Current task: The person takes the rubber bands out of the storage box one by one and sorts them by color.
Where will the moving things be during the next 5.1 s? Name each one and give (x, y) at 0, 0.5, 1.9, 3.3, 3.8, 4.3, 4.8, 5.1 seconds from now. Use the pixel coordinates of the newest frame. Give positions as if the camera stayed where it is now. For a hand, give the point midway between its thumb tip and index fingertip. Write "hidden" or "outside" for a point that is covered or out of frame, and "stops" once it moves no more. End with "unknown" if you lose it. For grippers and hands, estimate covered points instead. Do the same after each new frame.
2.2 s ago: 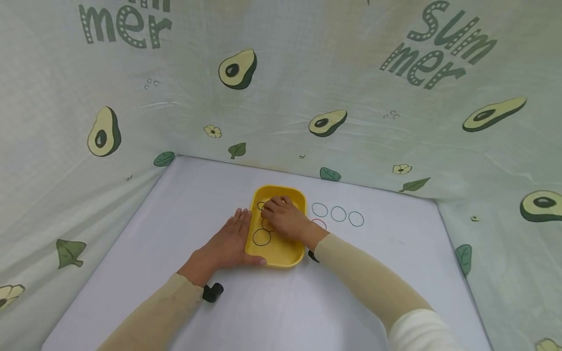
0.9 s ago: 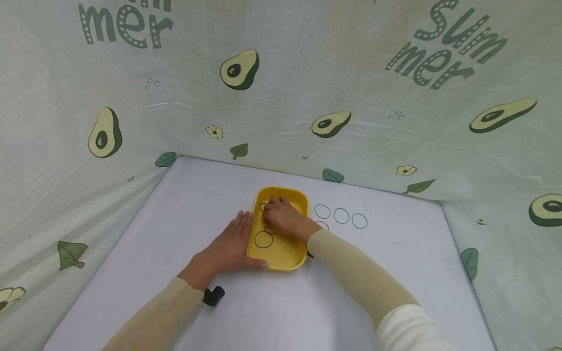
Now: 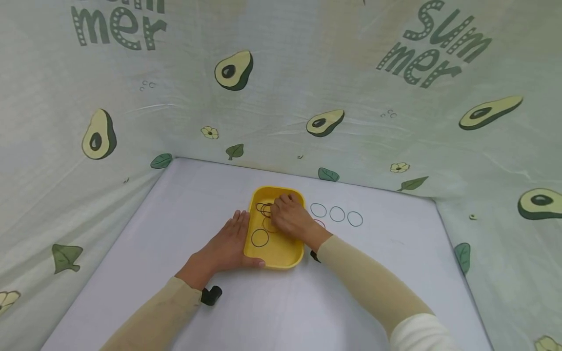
red rubber band: (270, 224) (277, 218) (335, 230) stops
right hand: (275, 214) (284, 209) (349, 226) (341, 215) (304, 197) (275, 198) (261, 206) (260, 208)

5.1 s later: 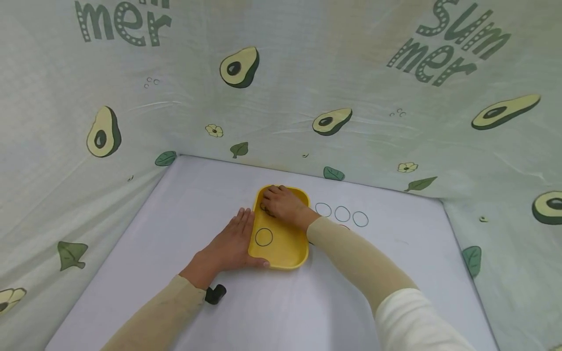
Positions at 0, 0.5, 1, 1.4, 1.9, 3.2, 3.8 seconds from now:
red rubber band: hidden hidden hidden (276, 208) (279, 208) (313, 208) (345, 217)
right hand: (264, 208) (265, 209) (270, 206) (278, 200) (285, 200) (327, 203) (359, 214)

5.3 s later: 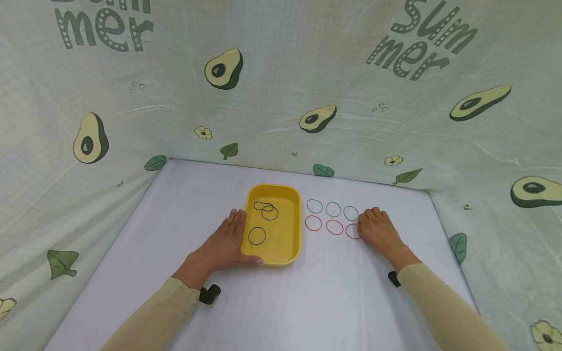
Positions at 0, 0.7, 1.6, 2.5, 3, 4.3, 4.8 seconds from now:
right hand: (367, 225) (361, 219) (309, 200) (250, 227) (253, 233) (265, 223) (267, 220)

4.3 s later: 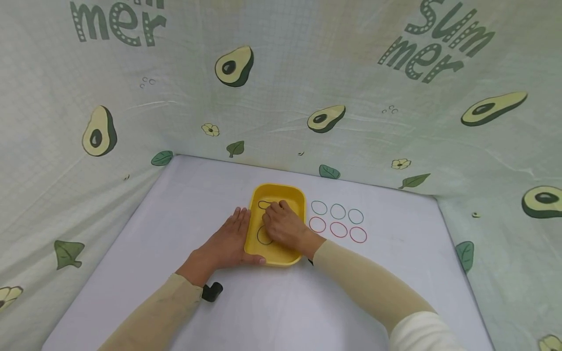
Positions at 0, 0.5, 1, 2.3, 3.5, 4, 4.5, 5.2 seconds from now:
black rubber band: (265, 235) (267, 232) (271, 225) (323, 221) (317, 242) stops
right hand: (269, 222) (271, 219) (276, 216) (337, 216) (328, 235) (322, 220) (289, 201) (267, 205)

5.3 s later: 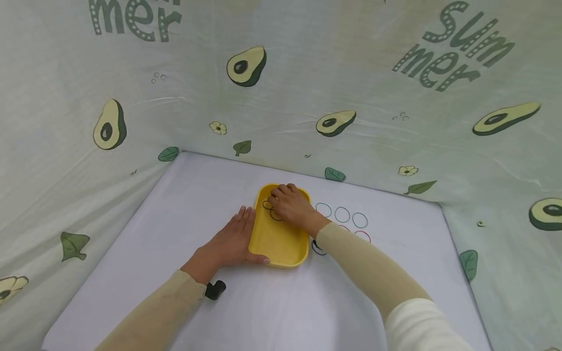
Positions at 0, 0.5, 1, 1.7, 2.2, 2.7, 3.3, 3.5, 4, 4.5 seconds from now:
black rubber band: (278, 214) (278, 214) (277, 215) (267, 213) (275, 209) (281, 206) (297, 203) (310, 205) (336, 224) (341, 243)
right hand: (273, 206) (268, 208) (267, 208) (275, 203) (282, 199) (288, 196) (309, 196) (322, 200) (350, 219) (356, 241)

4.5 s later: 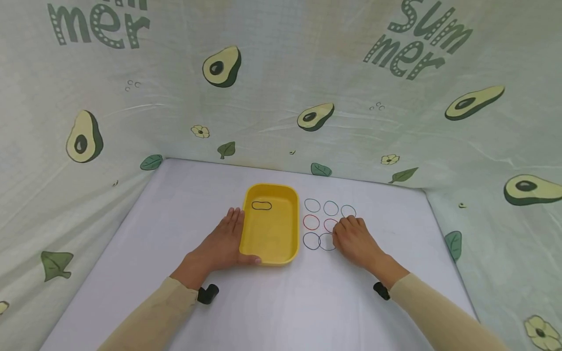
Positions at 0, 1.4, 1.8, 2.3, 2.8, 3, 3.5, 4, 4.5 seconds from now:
right hand: (342, 237) (339, 231) (306, 205) (269, 197) (262, 198) stops

